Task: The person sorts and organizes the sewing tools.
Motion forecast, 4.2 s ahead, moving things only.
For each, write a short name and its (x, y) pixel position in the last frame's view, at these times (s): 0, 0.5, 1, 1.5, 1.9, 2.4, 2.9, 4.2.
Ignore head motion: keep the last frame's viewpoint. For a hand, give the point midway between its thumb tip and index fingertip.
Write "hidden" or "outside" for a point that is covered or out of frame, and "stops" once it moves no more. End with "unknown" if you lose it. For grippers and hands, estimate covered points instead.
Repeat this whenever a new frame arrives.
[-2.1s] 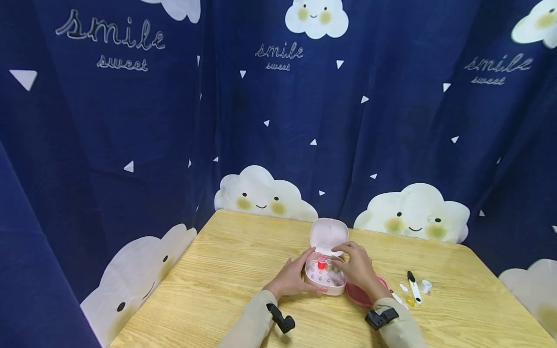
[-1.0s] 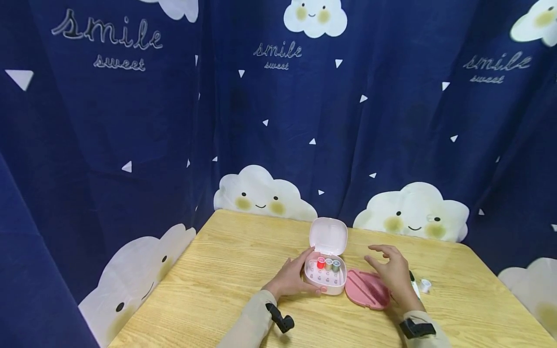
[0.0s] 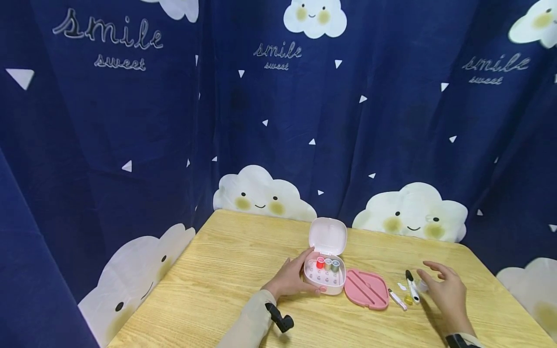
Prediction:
white thread spool: (422, 286) (422, 286) (424, 285) (424, 284) (424, 285) (425, 281) (419, 275) (393, 268)
right hand: (424, 266) (428, 273) (423, 281) (424, 283) (424, 283) (425, 278) (420, 273) (392, 267)

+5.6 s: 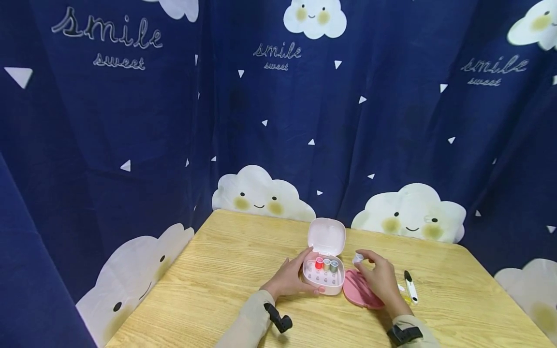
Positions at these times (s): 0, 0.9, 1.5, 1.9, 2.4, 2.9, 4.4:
white thread spool: (358, 258) (327, 251) (316, 253) (313, 256) stops
right hand: (359, 257) (328, 251) (317, 253) (314, 256) stops

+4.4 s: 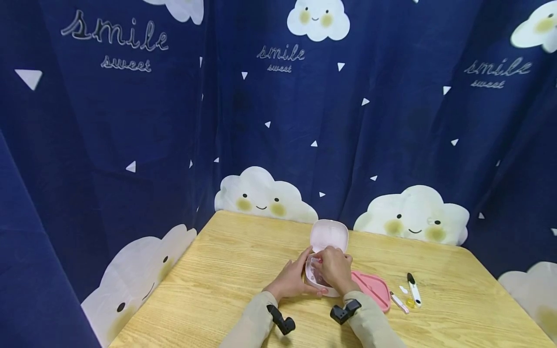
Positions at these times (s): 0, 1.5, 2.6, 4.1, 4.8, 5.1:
right hand: (315, 261) (315, 260) (318, 257) (357, 264) (361, 278) (360, 283)

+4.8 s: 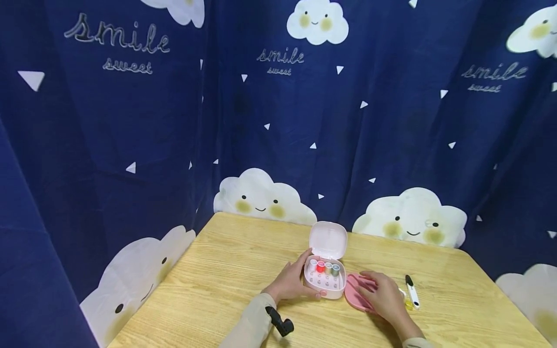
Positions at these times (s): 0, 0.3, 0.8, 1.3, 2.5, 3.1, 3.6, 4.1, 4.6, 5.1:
pink divided tray insert: (360, 292) (360, 292) (360, 292) (360, 292) (360, 291) (360, 288) (360, 285) (360, 283) (360, 281) (353, 277)

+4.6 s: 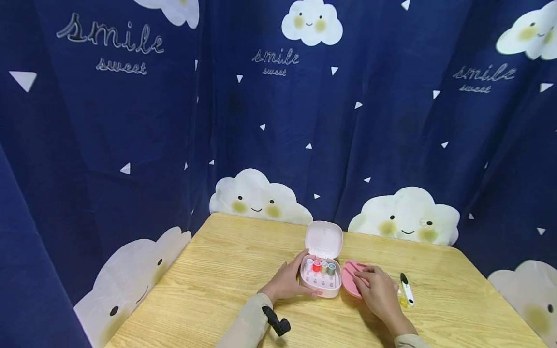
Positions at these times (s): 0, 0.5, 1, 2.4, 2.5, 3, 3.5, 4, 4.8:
pink divided tray insert: (355, 279) (348, 276) (336, 273) (317, 269) stops
right hand: (356, 275) (349, 272) (338, 270) (317, 266) stops

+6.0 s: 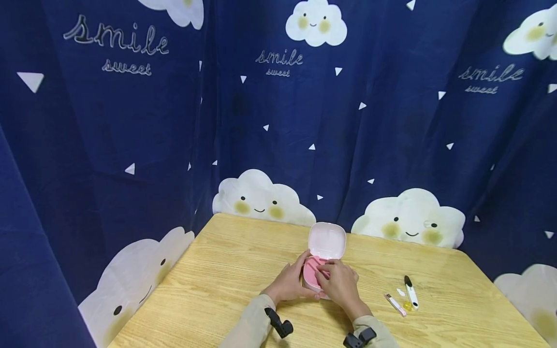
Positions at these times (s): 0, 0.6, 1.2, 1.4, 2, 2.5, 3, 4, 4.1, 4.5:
right hand: (318, 271) (319, 270) (323, 270) (323, 269) (328, 267) (338, 267) (351, 270) (374, 283) (376, 284) (381, 289)

